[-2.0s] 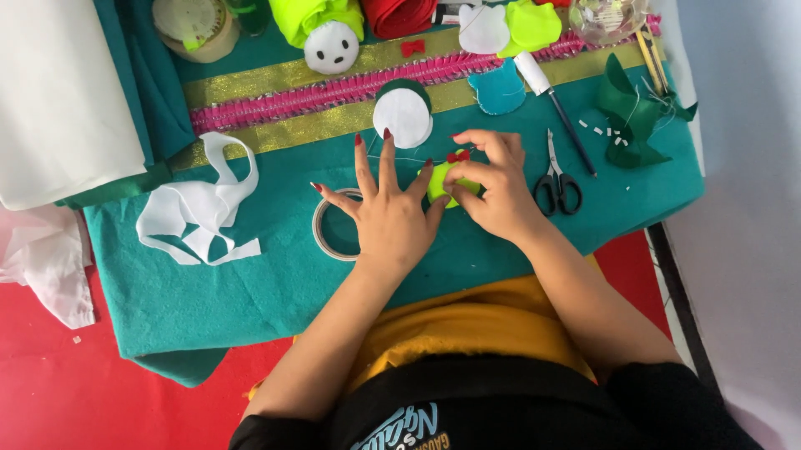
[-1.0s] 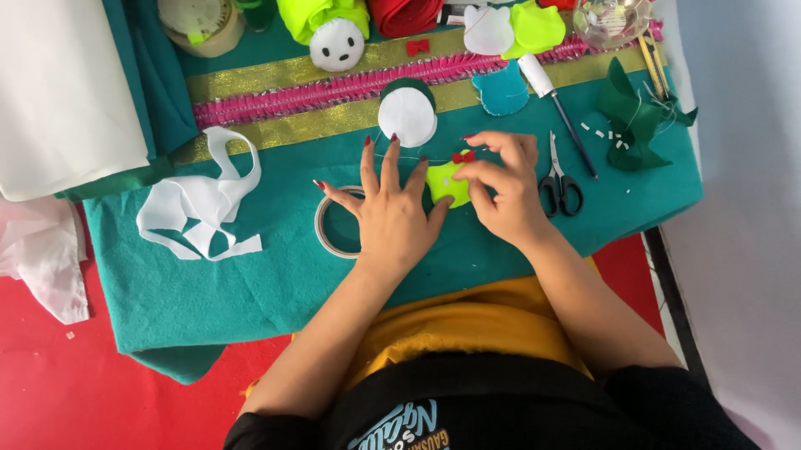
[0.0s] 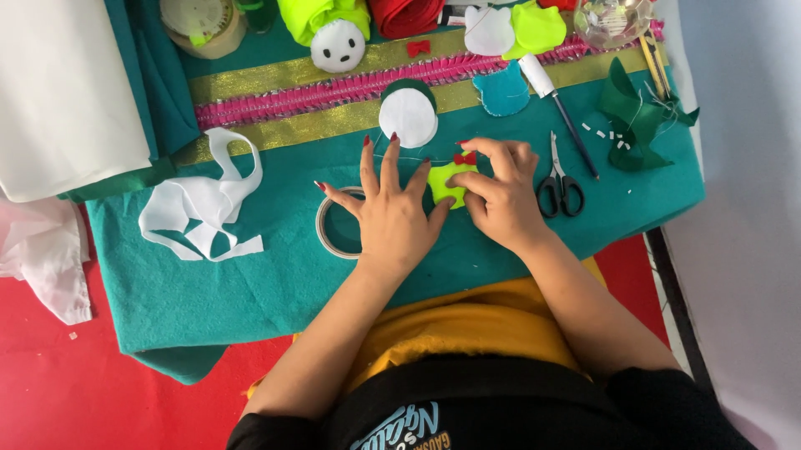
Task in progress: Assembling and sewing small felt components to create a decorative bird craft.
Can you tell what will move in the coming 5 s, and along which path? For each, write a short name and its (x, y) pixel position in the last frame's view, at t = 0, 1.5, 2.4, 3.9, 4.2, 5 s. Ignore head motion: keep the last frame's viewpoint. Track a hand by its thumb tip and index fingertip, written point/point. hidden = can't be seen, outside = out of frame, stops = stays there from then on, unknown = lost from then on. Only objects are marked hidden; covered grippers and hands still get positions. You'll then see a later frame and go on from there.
left hand: (446, 201)/(426, 168) (444, 201)/(425, 173) (444, 202)/(424, 174) (450, 177)/(439, 172) stops
right hand: (474, 174)/(460, 189) (450, 174)/(452, 179) (456, 176)/(461, 186) (454, 177)/(462, 190) (453, 178)/(458, 185) (454, 186)/(457, 198)

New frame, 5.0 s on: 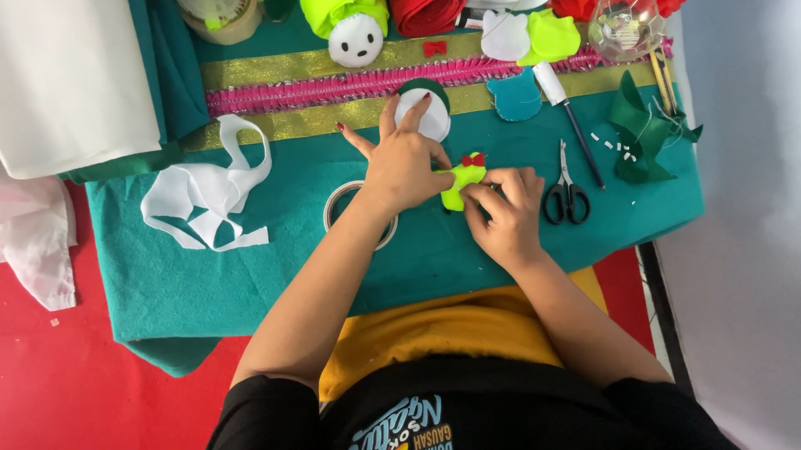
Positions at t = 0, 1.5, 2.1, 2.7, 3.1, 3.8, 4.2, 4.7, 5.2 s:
left hand: (455, 176)/(446, 172) (429, 128)/(429, 133) (428, 128)/(425, 132) (416, 136)/(413, 147) (430, 160)/(432, 164) (432, 168)/(443, 164) stops
right hand: (465, 187)/(468, 199) (448, 204)/(445, 210) (458, 208)/(463, 205) (491, 179)/(489, 178) (486, 180)/(484, 174) (494, 169)/(491, 166) (479, 173)/(484, 177) (459, 172)/(459, 168) (457, 173)/(459, 170)

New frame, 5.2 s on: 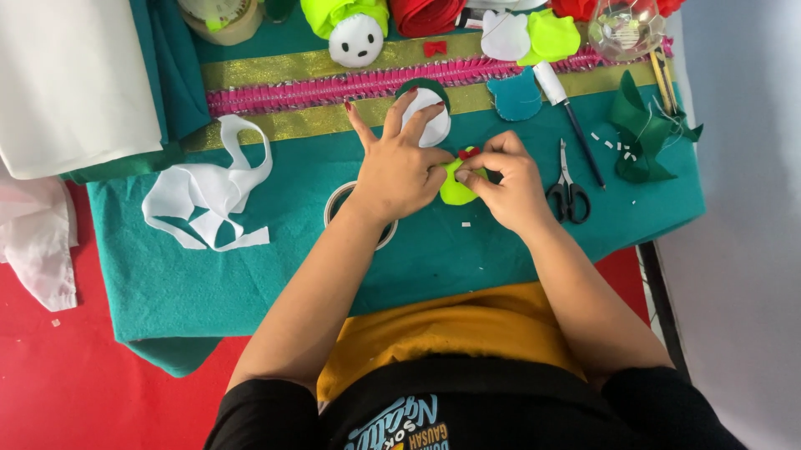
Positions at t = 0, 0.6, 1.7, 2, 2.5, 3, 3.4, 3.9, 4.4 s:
left hand: (430, 168)/(448, 167) (429, 168)/(447, 168) (433, 166)/(446, 168) (438, 171)/(446, 170) (450, 171)/(447, 154) (457, 181)/(446, 143) (456, 205)/(452, 162) stops
right hand: (458, 172)/(461, 169) (455, 172)/(459, 163) (480, 190)/(450, 175) (481, 193)/(451, 184) (468, 226)/(469, 222) (617, 148)/(616, 149) (648, 139)/(657, 163) (508, 191)/(458, 185) (495, 184)/(458, 177)

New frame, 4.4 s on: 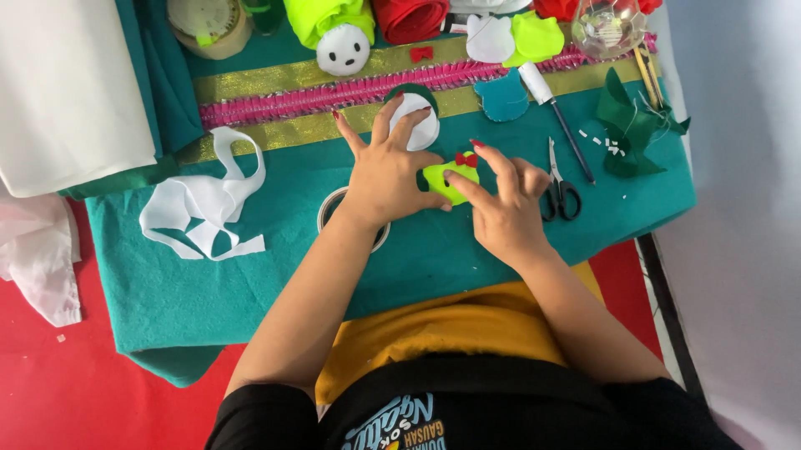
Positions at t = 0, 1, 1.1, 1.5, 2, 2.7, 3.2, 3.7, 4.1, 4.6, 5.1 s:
black-handled scissors: (558, 188) (558, 188) (558, 188) (558, 188) (558, 188) (558, 188) (558, 188) (558, 188) (556, 188) (514, 195) (506, 187)
left hand: (448, 204)/(436, 167) (444, 202)/(435, 168) (446, 202)/(435, 168) (444, 201)/(434, 167) (444, 201)/(438, 166) (447, 204)/(440, 169) (451, 181)/(440, 170) (449, 191)/(438, 171) stops
right hand: (484, 185)/(447, 179) (488, 182)/(452, 180) (490, 185)/(448, 180) (496, 182)/(448, 176) (492, 185)/(449, 189) (471, 164)/(467, 172) (640, 134)/(623, 131) (546, 169)/(561, 167) (548, 208)/(572, 204) (524, 211)/(536, 183) (516, 203)/(528, 180)

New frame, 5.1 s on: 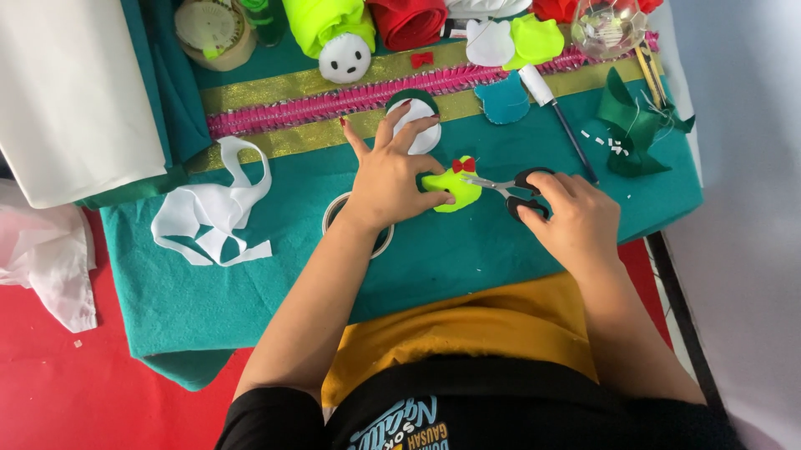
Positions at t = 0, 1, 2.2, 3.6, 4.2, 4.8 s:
black-handled scissors: (508, 189) (506, 190) (561, 180) stops
right hand: (519, 204)/(530, 181) (519, 205)/(525, 182) (481, 177)/(479, 174) (479, 173)/(478, 171) (477, 173)/(476, 178) (693, 121)/(663, 127)

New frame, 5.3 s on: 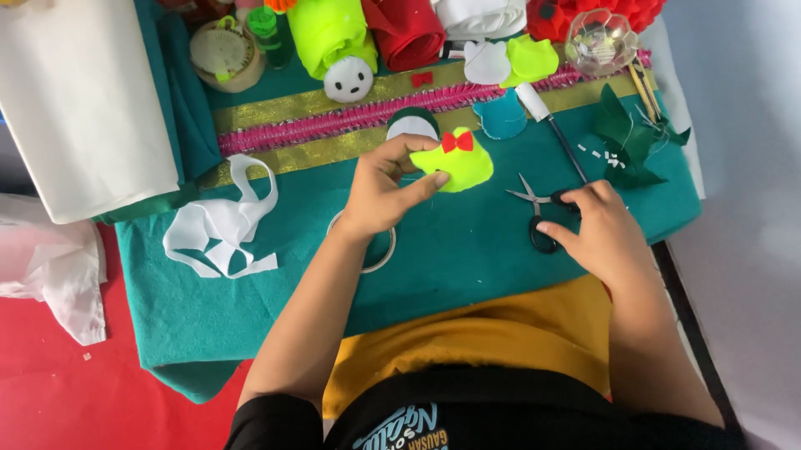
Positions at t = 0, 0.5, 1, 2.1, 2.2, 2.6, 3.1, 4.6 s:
neon green felt cutout with red bow: (456, 162) (491, 208) (495, 210) (481, 194) (477, 192) (462, 157) (471, 180) (472, 187)
black-handled scissors: (542, 205) (598, 191) (589, 229) (632, 187) (657, 166) (640, 172) (542, 193) (531, 192)
tiny black felt eye: (442, 172) (471, 218) (489, 231) (476, 211) (473, 207) hidden hidden (465, 195)
left hand: (443, 177)/(439, 148) (481, 223)/(481, 179) (494, 239)/(484, 189) (479, 221)/(466, 174) (478, 218)/(464, 173) (430, 169)/(452, 163) (412, 203)/(421, 184) (468, 205)/(457, 168)
right hand: (542, 228)/(564, 199) (603, 216)/(616, 190) (579, 251)/(619, 223) (628, 208)/(646, 185) (644, 194)/(676, 173) (627, 208)/(675, 171) (560, 209)/(562, 193) (566, 178)/(559, 193)

